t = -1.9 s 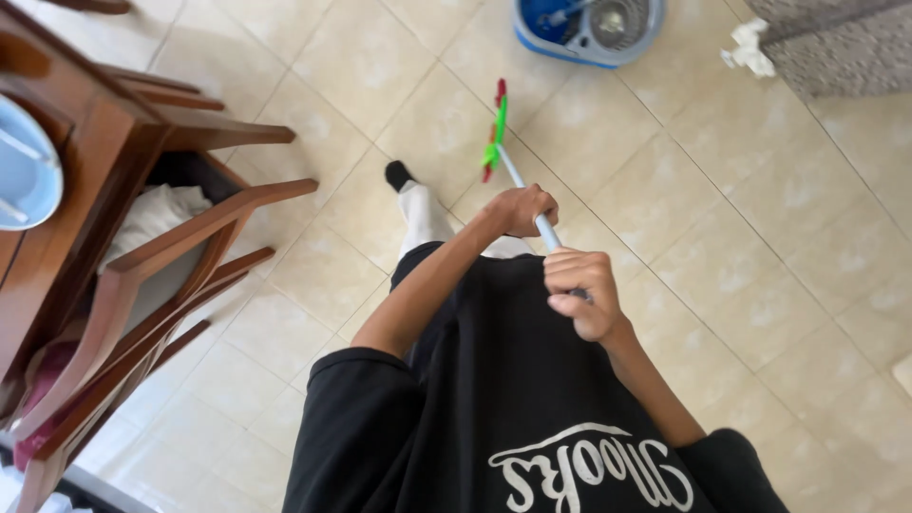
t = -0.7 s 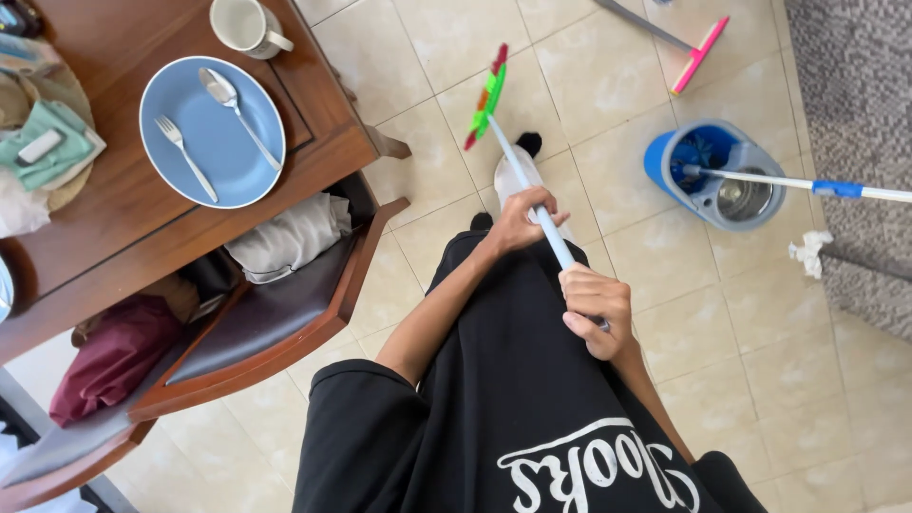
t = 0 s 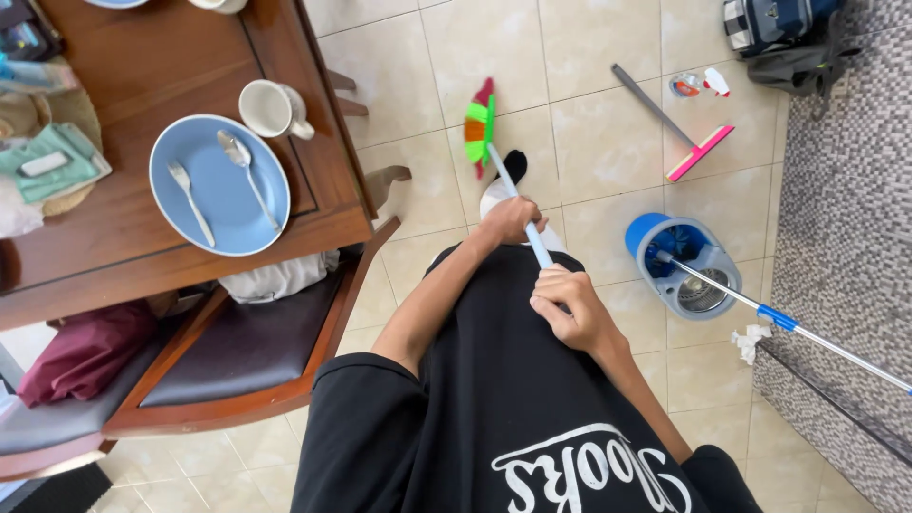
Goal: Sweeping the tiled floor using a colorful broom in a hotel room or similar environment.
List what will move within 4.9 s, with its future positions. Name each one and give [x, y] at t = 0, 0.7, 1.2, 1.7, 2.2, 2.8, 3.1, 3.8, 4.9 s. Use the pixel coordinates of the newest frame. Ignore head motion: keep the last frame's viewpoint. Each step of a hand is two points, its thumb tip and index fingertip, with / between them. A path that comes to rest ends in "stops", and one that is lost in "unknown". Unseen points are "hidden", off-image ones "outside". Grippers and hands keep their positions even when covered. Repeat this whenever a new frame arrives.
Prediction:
colorful broom with pale blue handle: [506, 177] [451, 116] [558, 83] [406, 31] outside outside outside outside [565, 187]
left hand: [543, 222]/[526, 226] [508, 162]/[495, 174] [594, 149]/[572, 158] [476, 84]/[466, 98] [487, 51]/[478, 60] [454, 36]/[437, 57] [530, 31]/[502, 49] [506, 69]/[487, 64] [521, 231]/[512, 223]
right hand: [535, 301]/[556, 305] [556, 238]/[569, 229] [610, 206]/[625, 204] [528, 102]/[539, 102] outside outside/[469, 6] outside [491, 33]/[497, 55] [494, 230]/[495, 249]

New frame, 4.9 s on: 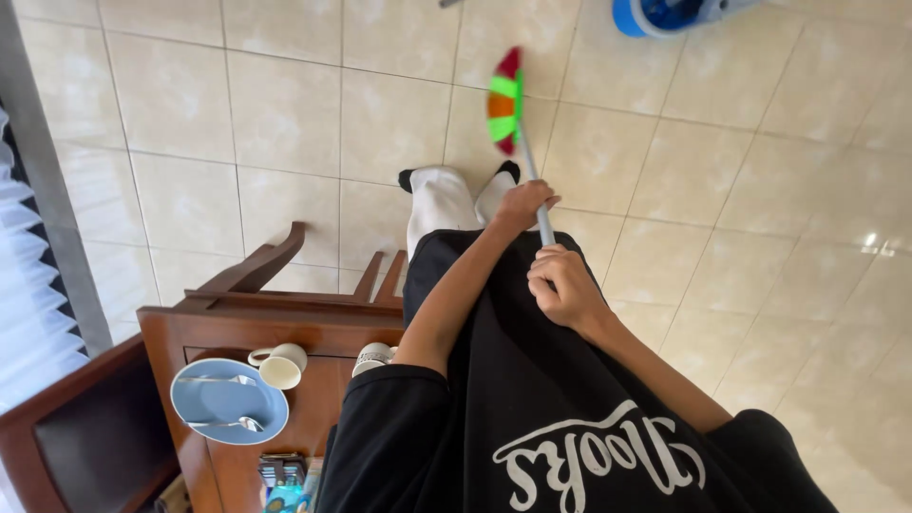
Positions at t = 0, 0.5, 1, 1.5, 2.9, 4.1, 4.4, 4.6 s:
colorful broom with pale blue handle: [530, 162] [523, 144] [654, 164] [660, 136] [375, 98] [376, 51] [577, 43] [664, 11]
left hand: [557, 198]/[545, 202] [532, 200]/[538, 193] [624, 209]/[614, 207] [621, 193]/[610, 197] [427, 166]/[430, 162] [419, 139]/[418, 131] [573, 142]/[555, 142] [618, 125]/[613, 124]
right hand: [533, 285]/[550, 290] [627, 281]/[639, 267] [614, 275]/[627, 278] [692, 302]/[710, 291] [434, 189]/[447, 191] [410, 139]/[425, 151] [593, 140]/[600, 151] [717, 172]/[715, 170]

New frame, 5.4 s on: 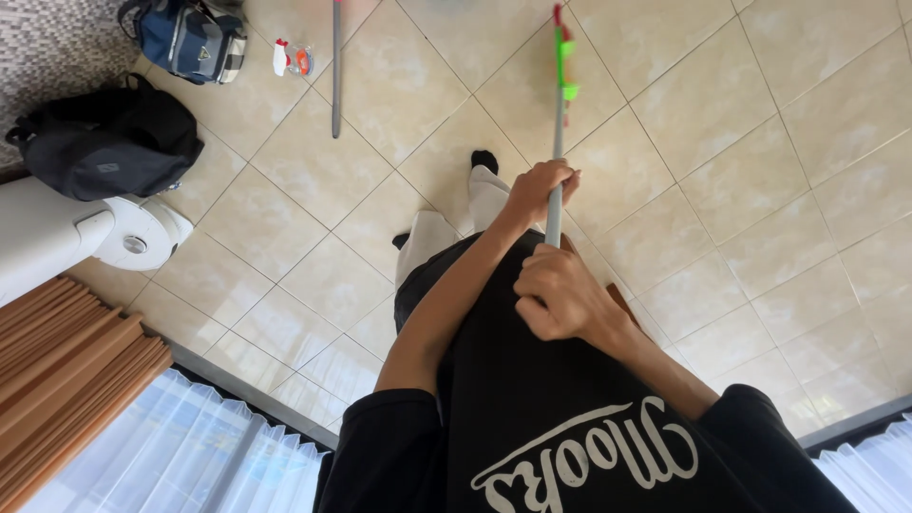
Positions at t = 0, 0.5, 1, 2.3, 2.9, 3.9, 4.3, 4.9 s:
colorful broom with pale blue handle: [559, 143] [436, 196] [425, 240] [293, 365] [302, 417] [183, 404] [213, 365] [140, 376]
left hand: [582, 173]/[566, 188] [495, 201]/[487, 212] [484, 238]/[480, 246] [361, 327]/[367, 334] [345, 359]/[351, 362] [245, 339]/[253, 347] [300, 339]/[300, 341] [242, 348]/[241, 346]
right hand: [524, 303]/[543, 303] [539, 324]/[554, 312] [449, 398]/[463, 390] [330, 497]/[333, 490] [313, 454]/[317, 445] [204, 476]/[208, 460] [201, 489]/[213, 482] outside/[176, 502]

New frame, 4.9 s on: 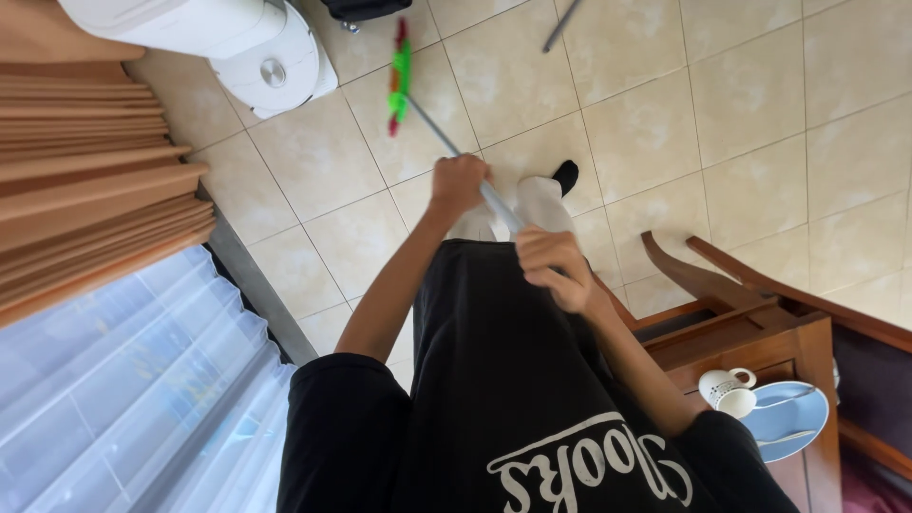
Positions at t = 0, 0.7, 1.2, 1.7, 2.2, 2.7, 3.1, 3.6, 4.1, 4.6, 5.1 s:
colorful broom with pale blue handle: [443, 138] [550, 173] [522, 49] [607, 141] [552, 159] [702, 149] [590, 175] [591, 176] [453, 225] [322, 264] [360, 250]
left hand: [484, 187]/[485, 184] [566, 234]/[551, 229] [523, 124]/[513, 118] [604, 202]/[586, 207] [574, 182]/[564, 194] [696, 188]/[677, 198] [605, 196]/[596, 208] [611, 201]/[602, 207] [519, 223]/[519, 226] [388, 243]/[387, 245] [443, 245]/[434, 255]
right hand: [530, 279]/[547, 274] [616, 299]/[611, 313] [551, 196]/[560, 203] [673, 276]/[683, 278] [700, 228]/[715, 218] [704, 286]/[720, 291] [711, 281]/[733, 270] [667, 280]/[685, 279] [566, 340]/[583, 317] [395, 313]/[405, 302] [398, 397]/[414, 375]

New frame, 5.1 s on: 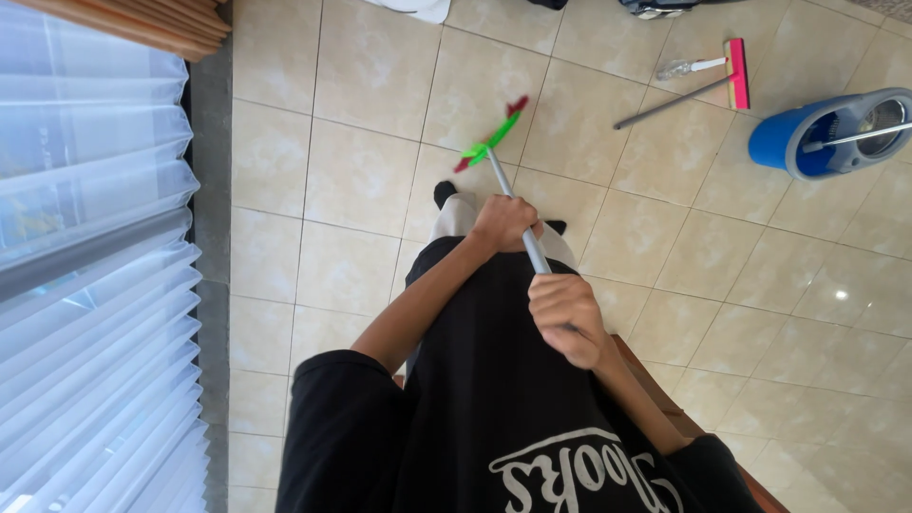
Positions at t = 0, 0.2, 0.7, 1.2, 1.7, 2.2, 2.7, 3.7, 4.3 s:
colorful broom with pale blue handle: [504, 184] [442, 176] [453, 171] [443, 212] [434, 229] [414, 240] [519, 239] [600, 287] [450, 317]
left hand: [537, 228]/[520, 231] [490, 227]/[479, 223] [489, 197]/[481, 206] [484, 245]/[475, 246] [464, 249]/[461, 250] [456, 243]/[452, 250] [541, 251]/[536, 257] [612, 299]/[609, 300] [488, 295]/[488, 305]
right hand: [548, 341]/[562, 329] [536, 345]/[546, 323] [499, 301]/[512, 292] [531, 371]/[540, 352] [472, 328]/[497, 330] [499, 348]/[521, 336] [561, 353]/[581, 357] [653, 403]/[672, 412] [569, 421]/[575, 408]

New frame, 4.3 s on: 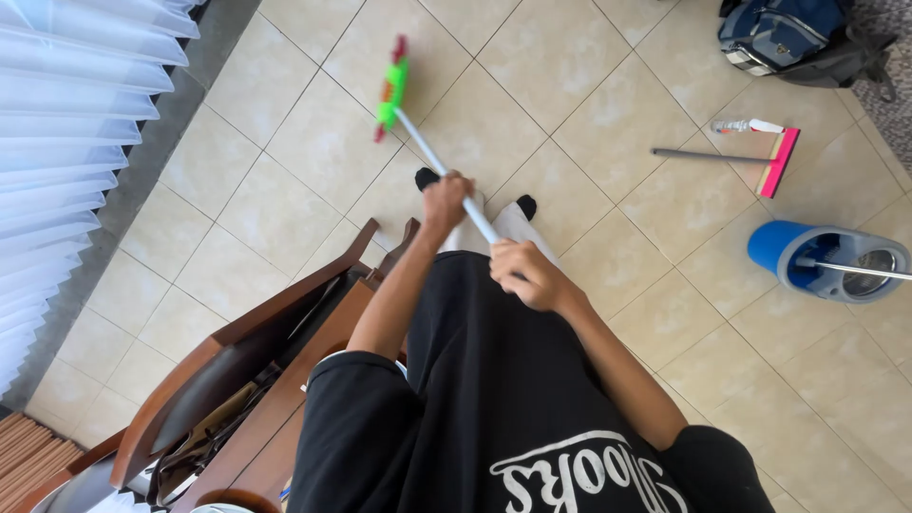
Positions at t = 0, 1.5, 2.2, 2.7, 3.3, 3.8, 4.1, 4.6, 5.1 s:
colorful broom with pale blue handle: [430, 154] [357, 138] [250, 122] [273, 49] [174, 30] outside outside outside outside
left hand: [472, 184]/[466, 196] [419, 176]/[419, 178] [331, 127]/[339, 149] [358, 76]/[364, 95] [282, 47]/[291, 73] [301, 42]/[303, 63] [336, 37]/[326, 53] outside/[276, 1] [406, 81]/[400, 84]
right hand: [503, 287]/[514, 282] [390, 210]/[404, 222] [296, 165]/[326, 159] [296, 122]/[327, 123] [208, 52]/[226, 19] [188, 29]/[205, 31] outside/[183, 9] outside [278, 58]/[297, 84]

